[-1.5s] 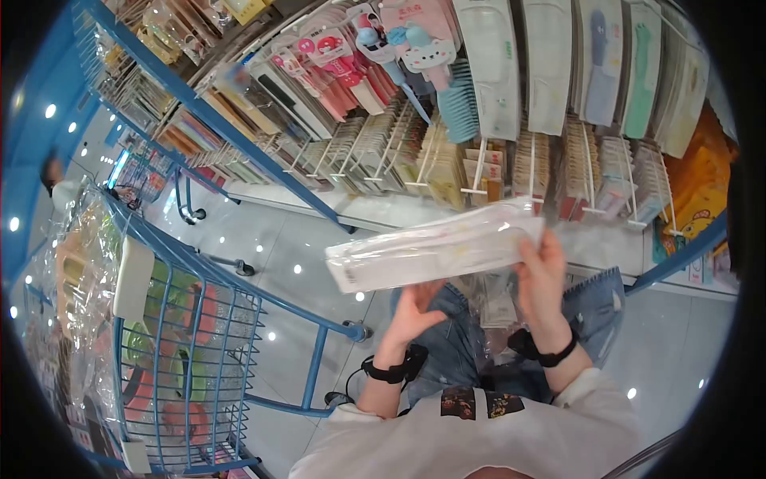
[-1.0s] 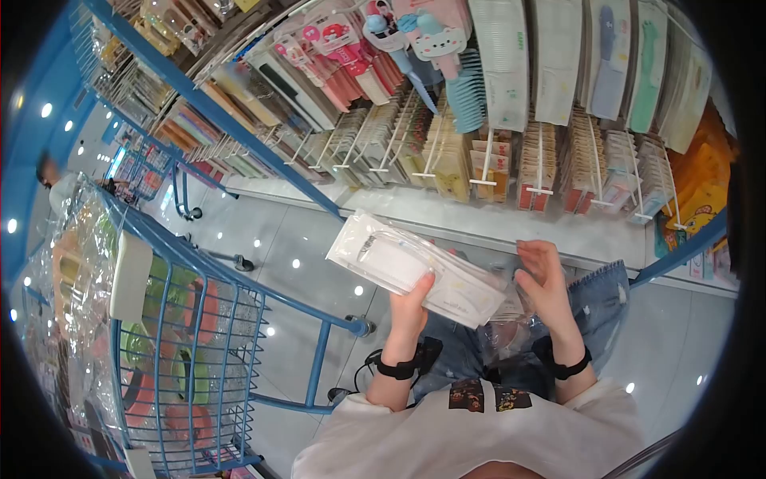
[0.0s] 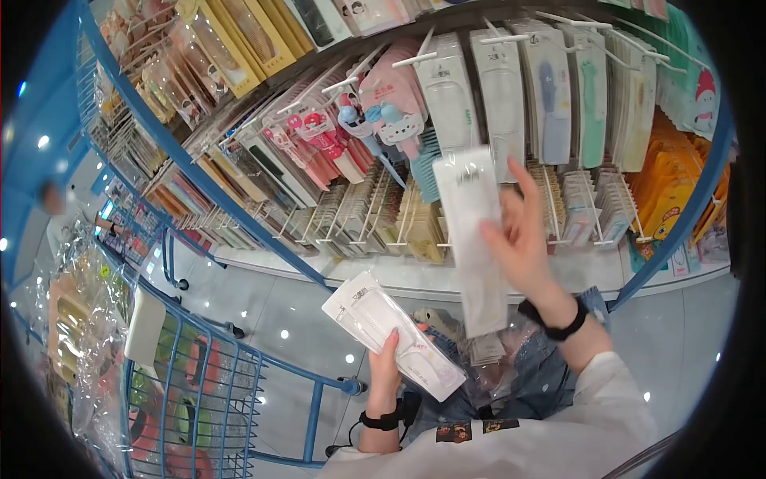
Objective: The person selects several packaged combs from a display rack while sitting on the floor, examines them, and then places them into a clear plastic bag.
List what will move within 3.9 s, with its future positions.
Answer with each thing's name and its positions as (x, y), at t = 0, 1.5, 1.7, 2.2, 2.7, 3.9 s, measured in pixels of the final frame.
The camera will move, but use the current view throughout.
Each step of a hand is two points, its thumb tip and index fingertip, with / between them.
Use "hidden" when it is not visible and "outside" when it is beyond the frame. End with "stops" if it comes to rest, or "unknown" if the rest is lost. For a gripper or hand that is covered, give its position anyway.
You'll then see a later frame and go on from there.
white comb pack with yellow print: (474, 239) (499, 136) (499, 150) (506, 134) (515, 147) (500, 101)
white comb pack with pink print: (399, 336) (399, 344) (395, 346) (398, 347) (412, 344) (436, 339)
white comb pack with yellow print: (383, 339) (377, 346) (374, 349) (378, 350) (397, 347) (415, 343)
left hand: (396, 331)/(404, 317) (397, 340)/(408, 327) (394, 343)/(403, 329) (395, 340)/(404, 328) (407, 341)/(415, 330) (432, 343)/(427, 327)
right hand: (486, 218)/(502, 159) (517, 78)/(510, 57) (519, 76)/(514, 57) (523, 69)/(518, 53) (509, 63)/(510, 58) (461, 274)/(458, 244)

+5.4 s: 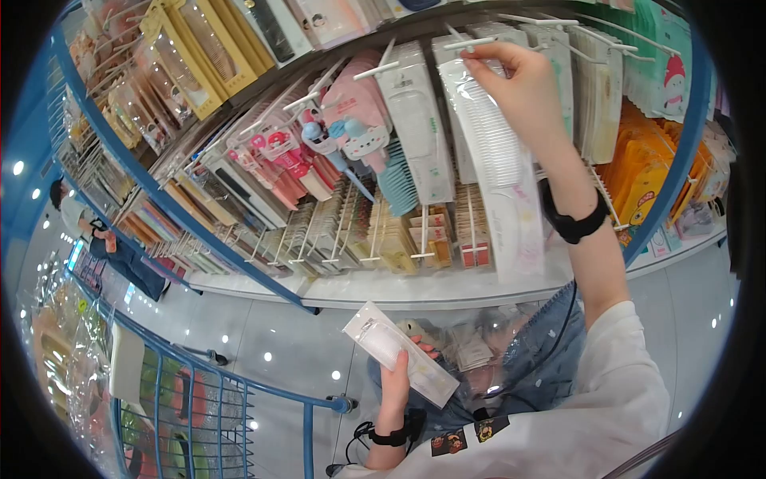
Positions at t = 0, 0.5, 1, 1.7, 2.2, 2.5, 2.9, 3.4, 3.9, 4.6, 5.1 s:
white comb pack with pink print: (500, 165) (498, 173) (491, 137) (494, 118) (475, 144) (481, 117) (466, 114) (466, 114) hidden hidden hidden
white comb pack with yellow print: (401, 353) (407, 355) (408, 355) (406, 355) (400, 355) (401, 355) (404, 356) (434, 351) (473, 163) (464, 146) (477, 109)
left hand: (401, 348)/(416, 339) (402, 351)/(415, 340) (405, 352)/(417, 340) (404, 348)/(413, 336) (404, 348)/(415, 340) (405, 349)/(416, 340) (402, 351)/(415, 337) (431, 350)/(447, 341) (400, 344)/(413, 332) (404, 347)/(419, 339) (410, 346)/(417, 338)
right hand: (475, 64)/(472, 55) (471, 60)/(465, 52) (474, 72)/(468, 58) (476, 76)/(470, 56) (477, 75)/(471, 60) (480, 85)/(471, 61) (499, 134)/(496, 106) (418, 302)/(399, 281) (480, 83)/(474, 70) (468, 76)/(458, 58) (491, 98)/(487, 56)

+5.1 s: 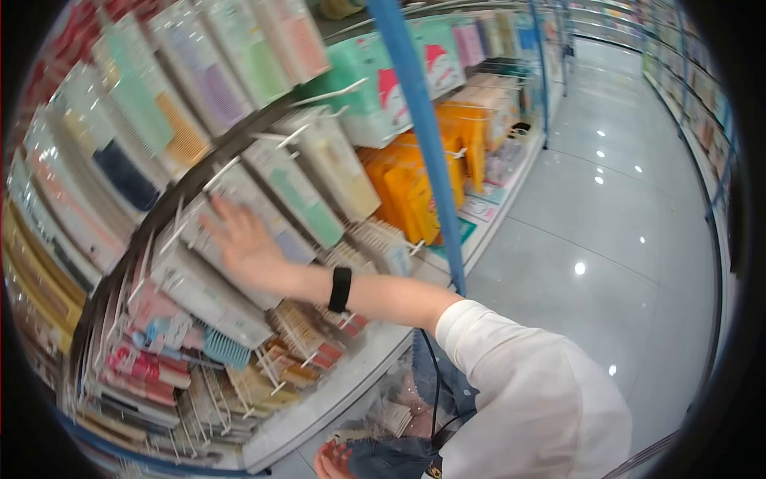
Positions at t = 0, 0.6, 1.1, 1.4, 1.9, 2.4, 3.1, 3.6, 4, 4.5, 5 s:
white comb pack with pink print: hidden hidden hidden hidden (414, 365) (349, 458) (335, 461) (353, 457) (351, 448) (358, 412) (349, 378)
clear plastic bag: (395, 405) (395, 405) (392, 414) (392, 411) (396, 421) (363, 425) stops
left hand: (324, 454)/(327, 444) (377, 440)/(369, 433) (388, 439)/(383, 431) (384, 439)/(379, 430) (354, 445)/(352, 435) (341, 477)/(342, 429) (333, 471)/(337, 441) (347, 474)/(341, 454) (347, 465)/(336, 454) (329, 467)/(347, 441) (338, 470)/(340, 445)
right hand: (227, 250)/(205, 222) (429, 418)/(421, 414) (406, 422)/(387, 420) (406, 419)/(393, 414) (455, 324)/(446, 311) (417, 458)/(400, 459) (424, 468)/(387, 465) outside (364, 469)/(318, 446) (363, 420)/(341, 393) (330, 375)/(306, 339)

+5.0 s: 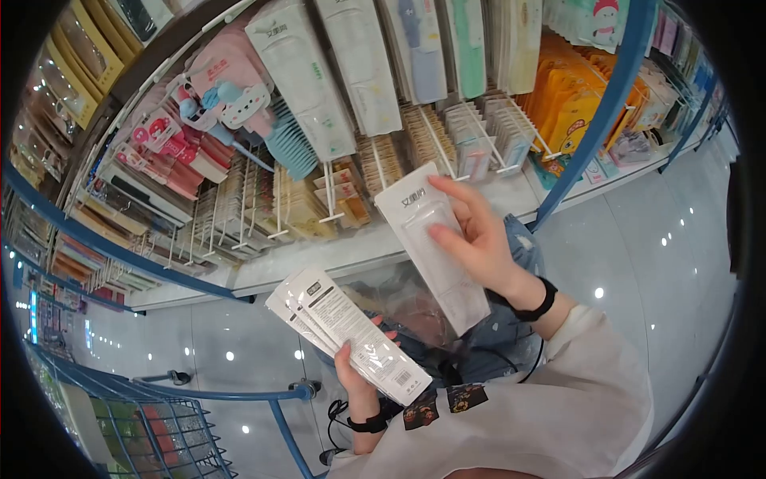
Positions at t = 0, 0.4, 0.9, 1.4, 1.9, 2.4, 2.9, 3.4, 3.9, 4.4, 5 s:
white comb pack with pink print: (436, 249) (424, 163) (383, 98) (383, 94) (366, 105) (335, 70) (335, 70) (335, 70) (335, 70) (335, 70) hidden
white comb pack with pink print: (363, 335) (357, 334) (353, 336) (357, 334) (355, 337) (361, 332) (385, 317) (412, 323) (403, 249) (379, 109) (383, 102)
white comb pack with pink print: hidden hidden hidden hidden hidden hidden (340, 309) (366, 314) (349, 326) stops
white comb pack with pink print: hidden hidden hidden hidden hidden hidden (313, 308) (337, 318) (319, 330) stops
left hand: (345, 347)/(359, 316) (340, 346)/(355, 316) (336, 349)/(350, 318) (341, 345)/(356, 315) (339, 348)/(354, 319) (346, 344)/(354, 317) (381, 336)/(372, 313) (381, 332)/(377, 305) (351, 335)/(362, 307) (345, 338)/(356, 308) (351, 335)/(360, 307)
right hand: (435, 236)/(433, 176) (415, 107)/(399, 56) outside outside (345, 1)/outside (366, 39)/outside (377, 288)/(360, 237) (362, 295)/(357, 243) (386, 185)/(380, 141) (364, 16)/outside outside

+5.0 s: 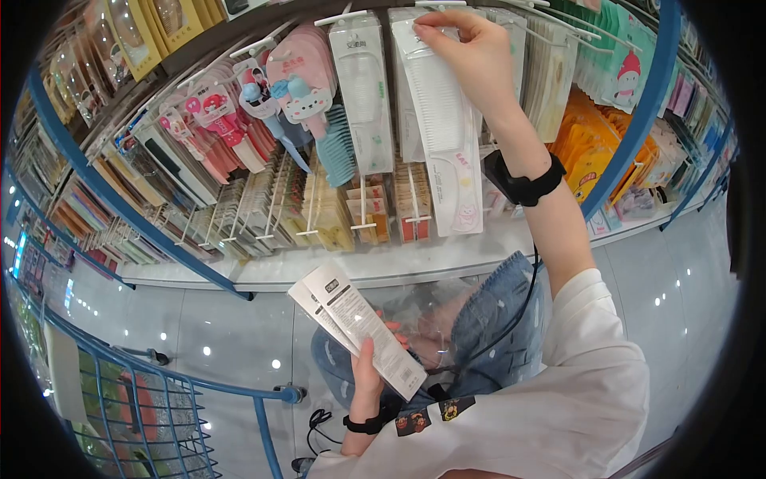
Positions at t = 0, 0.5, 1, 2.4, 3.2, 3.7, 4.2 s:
white comb pack with pink print: (445, 129) (428, 118) (441, 122) (447, 108) (417, 92) (420, 80) (420, 80)
white comb pack with pink print: (366, 331) (356, 336) (357, 336) (365, 338) (360, 339) (391, 327) (433, 332)
white comb pack with pink print: (337, 329) (328, 333) (327, 335) (338, 336) (334, 337) (372, 334) (400, 325)
left hand: (367, 337)/(376, 313) (358, 341)/(367, 319) (356, 342)/(367, 321) (368, 339)/(376, 320) (361, 341)/(370, 322) (385, 338)/(409, 327) (420, 342)/(419, 330)
right hand: (425, 31)/(422, 22) (433, 33)/(431, 25) (439, 36)/(431, 22) (438, 33)/(436, 18) (431, 55)/(433, 15) (419, 314)/(418, 250) (443, 299)/(457, 249)

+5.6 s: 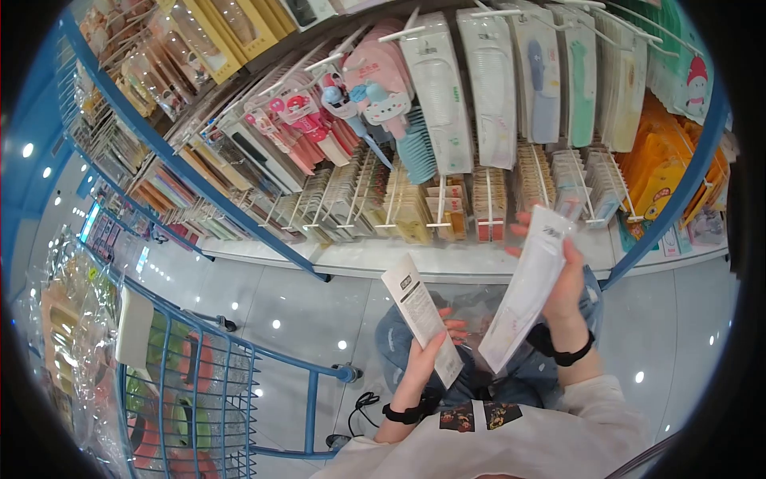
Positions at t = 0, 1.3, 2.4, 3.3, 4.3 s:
white comb pack with pink print: (527, 289) (438, 133) (443, 107) hidden hidden
white comb pack with pink print: (423, 320) (410, 323) (436, 290) (448, 140) (439, 95)
left hand: (446, 331)/(447, 310) (430, 330)/(431, 313) (463, 331)/(430, 300) (441, 329)/(440, 311) (468, 351)/(464, 325)
right hand: (567, 234)/(534, 203) (411, 60)/(411, 50) (433, 275)/(424, 235) (418, 64)/(414, 46) (510, 305)/(492, 282)

